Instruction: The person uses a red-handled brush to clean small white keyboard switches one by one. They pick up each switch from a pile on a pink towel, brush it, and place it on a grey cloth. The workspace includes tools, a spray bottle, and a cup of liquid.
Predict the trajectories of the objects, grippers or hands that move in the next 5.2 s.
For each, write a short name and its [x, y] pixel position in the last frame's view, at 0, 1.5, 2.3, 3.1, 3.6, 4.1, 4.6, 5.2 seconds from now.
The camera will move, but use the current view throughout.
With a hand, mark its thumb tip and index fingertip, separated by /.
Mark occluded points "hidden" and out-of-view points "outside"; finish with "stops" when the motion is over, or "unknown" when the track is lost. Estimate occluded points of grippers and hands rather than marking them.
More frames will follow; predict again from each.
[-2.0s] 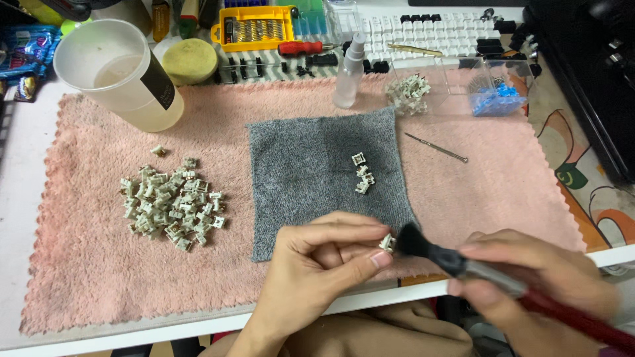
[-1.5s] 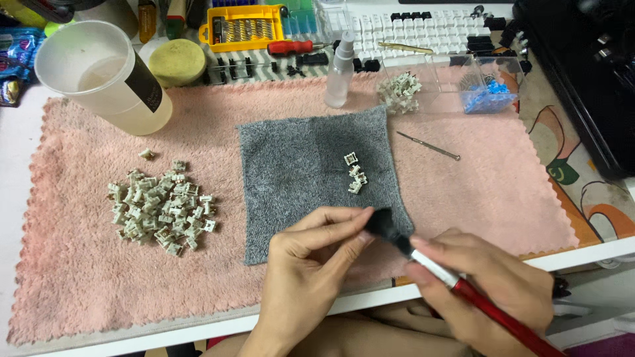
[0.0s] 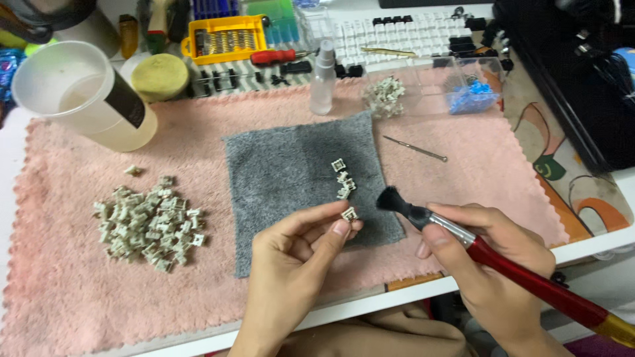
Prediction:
red-handled brush: [486, 254] [460, 274] [479, 269] [460, 237] [484, 210] [491, 204] [506, 216] [473, 269]
small white keyboard switch: [349, 214] [354, 231] [355, 217] [361, 217] hidden hidden hidden hidden
small white keyboard switch: [337, 165] [337, 165] [337, 165] [337, 165] [337, 165] [337, 165] [330, 162] [353, 222]
left hand: [347, 230]/[348, 207] [357, 239]/[360, 222] [349, 232]/[356, 205] [357, 231]/[363, 210] [375, 99]/[395, 60] [323, 176]/[345, 157] [326, 162]/[332, 149] [357, 236]/[358, 212]
right hand: [432, 228]/[434, 211] [403, 255]/[404, 228] [416, 255]/[421, 228] [410, 221]/[407, 206] [440, 185]/[436, 173] [446, 179]/[457, 177] [460, 186]/[458, 179] [413, 257]/[417, 232]

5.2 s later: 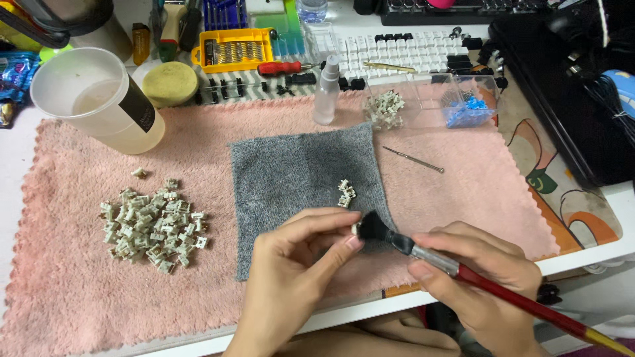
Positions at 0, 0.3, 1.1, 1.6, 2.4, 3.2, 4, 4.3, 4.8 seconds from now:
red-handled brush: [470, 277] [474, 292] [446, 291] [439, 252] [438, 263] [476, 277] [467, 257] [454, 269] [443, 273]
small white keyboard switch: [356, 229] [351, 239] [357, 244] [351, 233] [350, 219] [344, 226] [349, 226] [346, 223] hidden
left hand: [359, 243]/[361, 220] [347, 248]/[351, 232] [344, 250]/[360, 240] [347, 240]/[351, 228] [342, 227]/[351, 217] [332, 234]/[338, 224] [339, 234]/[340, 229] [339, 230]/[344, 215] [340, 236]/[353, 210]
right hand: [413, 264]/[417, 240] [413, 279]/[416, 244] [400, 278]/[389, 256] [396, 238]/[389, 224] [394, 243]/[388, 227] [424, 252]/[426, 228] [420, 238]/[418, 219] [404, 251]/[403, 227] [396, 254]/[390, 237]

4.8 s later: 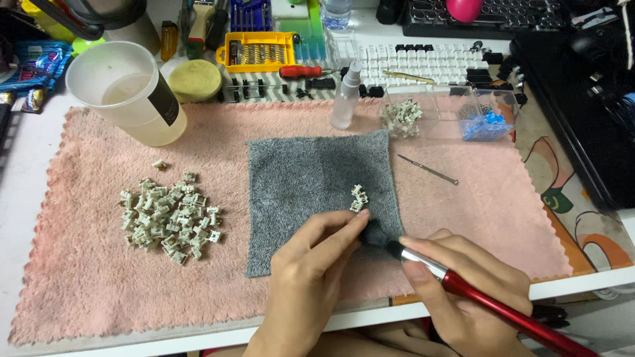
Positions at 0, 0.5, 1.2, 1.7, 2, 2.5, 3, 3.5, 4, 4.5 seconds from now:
red-handled brush: [456, 284] [443, 283] [467, 281] [468, 304] [477, 299] [468, 302] [497, 278] [442, 238] [477, 104] [487, 173]
small white keyboard switch: hidden hidden [360, 230] [362, 232] [356, 234] [360, 240] [368, 234] [378, 238] hidden hidden
left hand: [353, 239]/[369, 214] [328, 258]/[369, 213] [360, 239]/[373, 221] [355, 240]/[367, 224] [345, 233]/[363, 227] [353, 236]/[369, 245] [361, 250]/[359, 220] [374, 246]/[362, 204] [333, 228]/[334, 211] [221, 251]/[200, 221]
right hand: [410, 260]/[405, 244] [397, 269]/[394, 243] [414, 262]/[409, 242] [414, 281]/[416, 250] [425, 281]/[425, 249] [415, 282]/[417, 252] [455, 253]/[450, 230] [389, 245]/[376, 246] [437, 94]/[417, 110] [486, 142]/[432, 161]

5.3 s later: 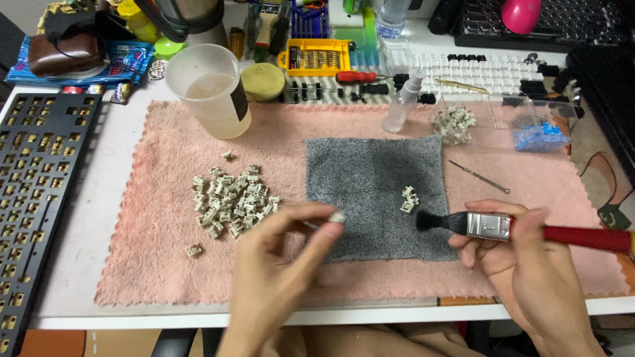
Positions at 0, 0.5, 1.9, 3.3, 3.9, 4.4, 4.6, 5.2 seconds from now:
red-handled brush: [526, 230] [549, 287] [529, 281] [542, 263] [551, 274] [553, 280] [550, 273] [558, 279]
small white keyboard switch: [337, 218] [414, 243] [413, 240] [440, 248] [435, 244] [425, 245] [431, 249] [441, 242]
left hand: [338, 229]/[336, 214] [411, 257]/[417, 238] [412, 253]/[414, 239] [438, 259]/[431, 242] [427, 255]/[409, 210] [422, 256]/[396, 205] [425, 256]/[399, 206] [432, 250]/[417, 193]
right hand: [537, 205]/[467, 212] [488, 271]/[482, 244] [479, 260]/[467, 243] [490, 249]/[479, 232] [498, 260]/[480, 245] [498, 267]/[479, 249] [496, 261]/[479, 243] [501, 263]/[484, 245]

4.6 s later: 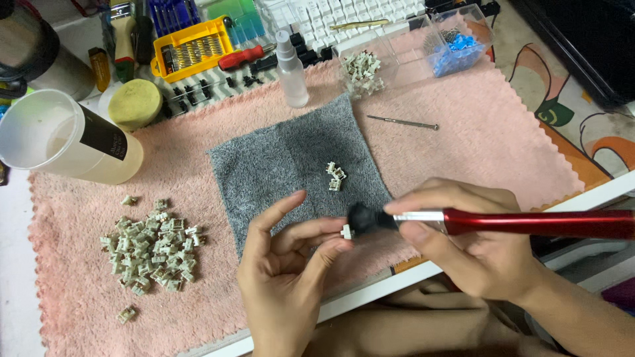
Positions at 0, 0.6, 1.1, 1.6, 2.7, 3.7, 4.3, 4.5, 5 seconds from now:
red-handled brush: [462, 221] [470, 226] [463, 245] [435, 250] [456, 272] [484, 243] [466, 230] [450, 224] [410, 217]
small white keyboard switch: [347, 231] [345, 226] [339, 229] [338, 231] [338, 249] [344, 233] [342, 220] [352, 221] hidden
left hand: [343, 241]/[302, 197] [344, 235]/[300, 185] [344, 242]/[293, 198] [342, 246]/[228, 206] [345, 261]/[232, 206] [347, 252]/[303, 200] [344, 241]/[334, 214] [354, 240]/[328, 197] [357, 215]/[326, 168]
right hand: [407, 226]/[390, 209] [411, 228]/[395, 210] [406, 242]/[390, 218] [387, 240]/[374, 218] [398, 264]/[383, 240] [421, 246]/[403, 223] [412, 229]/[394, 217] [403, 215]/[388, 178] [370, 189]/[368, 181]

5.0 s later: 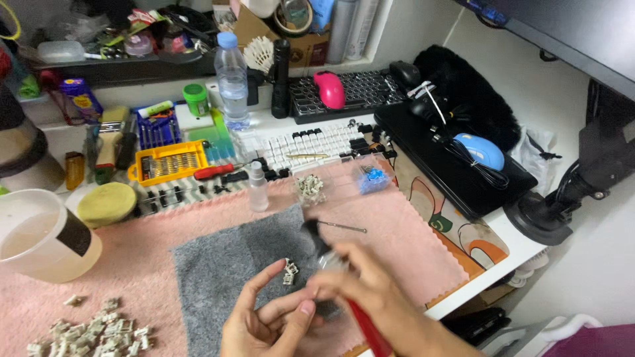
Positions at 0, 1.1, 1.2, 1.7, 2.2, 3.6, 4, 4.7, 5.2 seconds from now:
red-handled brush: [352, 302] [362, 265] [364, 269] [376, 273] [390, 263] [347, 299] [326, 284] [343, 269] [332, 273]
small white keyboard switch: [288, 280] [288, 280] [288, 280] [288, 280] [288, 280] [260, 299] [257, 293] [248, 286] [250, 288]
left hand: [310, 303]/[283, 263] outside outside outside [300, 281]/[280, 276] [262, 313]/[264, 293] [262, 306]/[262, 290] [243, 297]/[256, 275] [249, 297]/[259, 280]
right hand: [321, 278]/[318, 273] [344, 267]/[327, 227] [345, 266]/[327, 227] [349, 263]/[353, 246] [364, 264]/[355, 246] [321, 303]/[314, 288] [301, 291]/[293, 276] [317, 271]/[318, 261] [304, 278]/[299, 269]

